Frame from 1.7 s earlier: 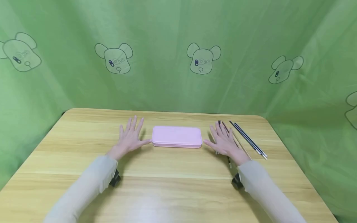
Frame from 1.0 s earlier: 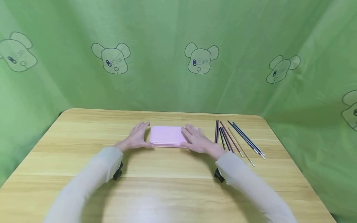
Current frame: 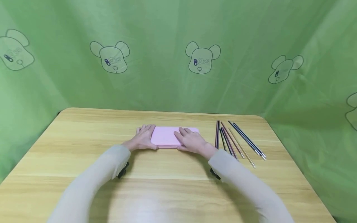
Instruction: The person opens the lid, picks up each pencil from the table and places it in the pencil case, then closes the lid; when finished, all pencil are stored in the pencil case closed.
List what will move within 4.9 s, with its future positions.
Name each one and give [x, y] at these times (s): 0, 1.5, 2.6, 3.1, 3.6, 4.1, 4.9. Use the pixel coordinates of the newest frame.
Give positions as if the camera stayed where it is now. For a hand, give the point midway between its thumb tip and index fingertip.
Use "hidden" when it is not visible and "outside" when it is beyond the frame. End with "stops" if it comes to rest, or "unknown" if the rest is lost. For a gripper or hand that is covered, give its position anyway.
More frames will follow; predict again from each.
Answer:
right hand: [184, 139] [183, 140] [205, 122] [206, 118] [204, 130] [204, 131] [212, 129]

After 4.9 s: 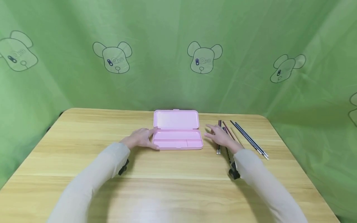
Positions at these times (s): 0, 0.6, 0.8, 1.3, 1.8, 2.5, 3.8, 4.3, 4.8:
dark blue pencil: [252, 139] [252, 139] [252, 139] [252, 139] [251, 139] [251, 137] [203, 130] [188, 133] [180, 135]
right hand: [214, 129] [234, 128] [241, 129] [253, 134] [255, 137] [255, 137] [214, 131] [198, 134] [190, 135]

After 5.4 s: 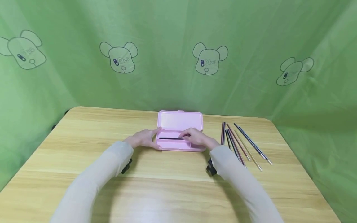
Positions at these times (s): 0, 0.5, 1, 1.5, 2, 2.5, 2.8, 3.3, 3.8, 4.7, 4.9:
dark blue pencil: [254, 145] [254, 145] [254, 145] [254, 145] [254, 145] [254, 145] [254, 145] [255, 144] [255, 144] [236, 136] [231, 136]
right hand: [190, 137] [189, 137] [197, 136] [214, 135] [233, 134] [247, 136] [255, 138] [259, 141] [259, 143] [241, 134] [236, 134]

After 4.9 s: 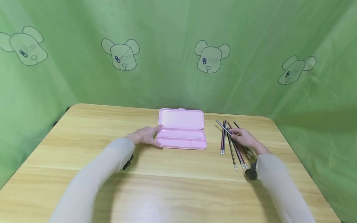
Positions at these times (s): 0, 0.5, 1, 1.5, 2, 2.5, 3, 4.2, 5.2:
dark blue pencil: [232, 134] [216, 132] [199, 132] [187, 133] [180, 136] stops
right hand: [237, 132] [222, 130] [207, 133] [195, 133] [188, 134] [189, 135] [190, 133] [229, 132] [254, 135]

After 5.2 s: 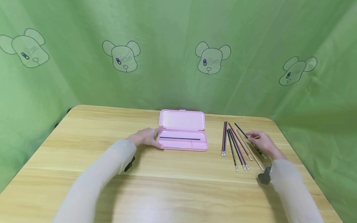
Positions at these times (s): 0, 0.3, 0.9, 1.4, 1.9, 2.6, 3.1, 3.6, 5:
dark blue pencil: [250, 141] [250, 140] [250, 141] [245, 135] [230, 131] [206, 133] [192, 133] [183, 136] [182, 137]
right hand: [255, 136] [256, 140] [258, 141] [253, 136] [241, 133] [219, 135] [205, 134] [196, 135] [200, 133]

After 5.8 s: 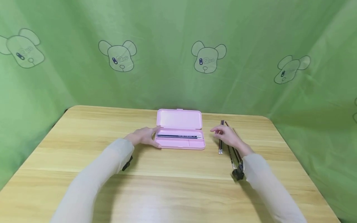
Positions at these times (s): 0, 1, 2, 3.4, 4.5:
yellow pencil: [246, 148] [246, 148] [245, 147] [212, 132] [189, 133]
right hand: [221, 133] [245, 136] [249, 140] [217, 131] [194, 132]

